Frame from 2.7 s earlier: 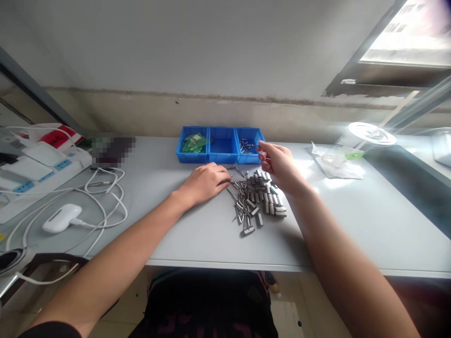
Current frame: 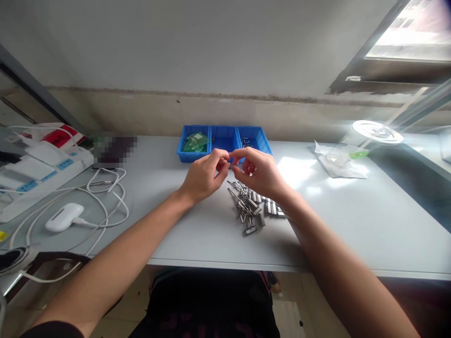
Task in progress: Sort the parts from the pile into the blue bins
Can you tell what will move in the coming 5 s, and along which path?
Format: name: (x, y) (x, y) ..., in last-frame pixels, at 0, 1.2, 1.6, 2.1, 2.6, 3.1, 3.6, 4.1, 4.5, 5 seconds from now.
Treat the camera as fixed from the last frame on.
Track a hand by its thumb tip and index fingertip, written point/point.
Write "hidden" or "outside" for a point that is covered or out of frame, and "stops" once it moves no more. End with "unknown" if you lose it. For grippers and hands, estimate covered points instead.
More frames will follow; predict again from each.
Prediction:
thin metal screw: (230, 161) (259, 148) hidden hidden hidden hidden hidden hidden hidden hidden
thin metal screw: hidden hidden hidden (231, 192) (229, 183) (230, 182) (231, 171) (234, 175) (232, 170) (243, 157)
left hand: (228, 165)/(228, 160) (232, 196)/(233, 195) (231, 196)/(233, 198) (231, 194)/(233, 196) (227, 184)/(228, 185) (226, 183)/(227, 184) (231, 171)/(225, 177) stops
right hand: (237, 168)/(230, 160) (263, 139)/(266, 152) (262, 141)/(260, 151) (258, 144)/(256, 152) (234, 181)/(234, 186) (236, 183)/(233, 184) (239, 178)/(238, 178) (232, 176)/(240, 177) (232, 175)/(230, 169) (243, 158)/(234, 150)

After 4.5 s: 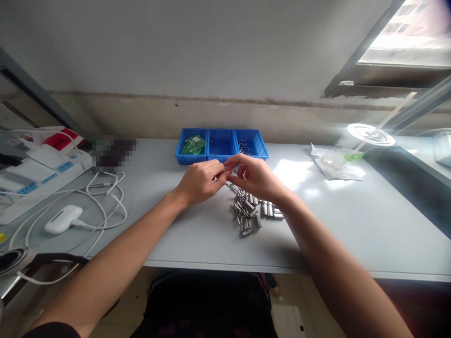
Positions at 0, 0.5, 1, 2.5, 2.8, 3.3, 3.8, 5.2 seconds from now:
thin metal screw: (228, 172) (239, 159) (245, 150) hidden hidden hidden hidden hidden
left hand: (226, 173)/(221, 181) (227, 176)/(224, 181) (228, 181)/(227, 184) (231, 197)/(233, 194) (233, 198)/(233, 195) (231, 197)/(232, 196) (230, 191)/(233, 188) (227, 187)/(233, 188)
right hand: (229, 177)/(226, 171) (239, 160)/(231, 152) (246, 153)/(243, 145) (257, 147)/(254, 155) (256, 147)/(253, 155) (255, 149)/(252, 155) (256, 149)/(252, 155) (242, 156)/(239, 159)

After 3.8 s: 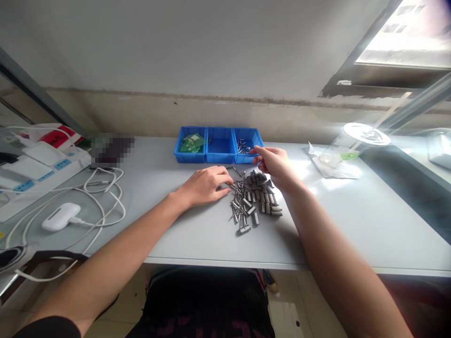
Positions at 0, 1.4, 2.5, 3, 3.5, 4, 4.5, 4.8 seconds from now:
thin metal screw: (232, 188) (231, 184) (221, 171) (228, 169) (243, 140) hidden hidden hidden
left hand: (228, 189)/(232, 186) (225, 185)/(231, 186) (216, 175)/(222, 174) (222, 171)/(222, 176) (220, 168)/(222, 161) (228, 188)/(232, 185) (228, 188)/(234, 188) (226, 185)/(229, 187)
right hand: (255, 147)/(251, 154) (240, 154)/(237, 157) (230, 168)/(224, 167) (229, 163)/(233, 175) (247, 145)/(248, 151) (256, 143)/(255, 153) stops

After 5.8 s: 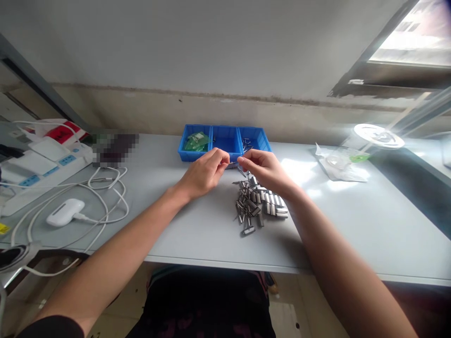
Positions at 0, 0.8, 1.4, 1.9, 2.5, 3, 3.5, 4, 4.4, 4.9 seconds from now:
thin metal screw: (233, 162) (260, 145) hidden hidden hidden hidden hidden hidden hidden hidden
thin metal screw: hidden hidden hidden (239, 193) (221, 174) (232, 160) (261, 142) hidden hidden hidden
left hand: (224, 164)/(226, 166) (225, 173)/(233, 174) (228, 179)/(236, 176) (232, 192)/(244, 196) (227, 173)/(230, 174) (227, 163)/(229, 163) (221, 181)/(238, 187) (229, 187)/(238, 190) (230, 189)/(237, 191) (231, 189)/(232, 190)
right hand: (237, 156)/(244, 168) (265, 141)/(267, 150) (262, 145)/(259, 153) (252, 148)/(252, 156) (242, 155)/(246, 167) (237, 154)/(242, 166) (268, 136)/(267, 147) (265, 143)/(263, 150) (261, 145)/(258, 151) (251, 150)/(249, 155)

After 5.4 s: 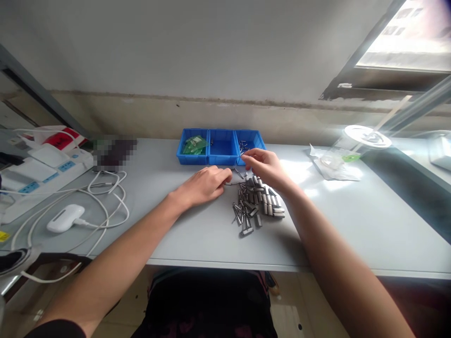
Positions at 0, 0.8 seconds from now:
thin metal screw: (228, 183) (278, 130)
left hand: (219, 185)/(226, 185) (218, 161)/(215, 165)
right hand: (240, 157)/(240, 162) (276, 136)/(277, 140)

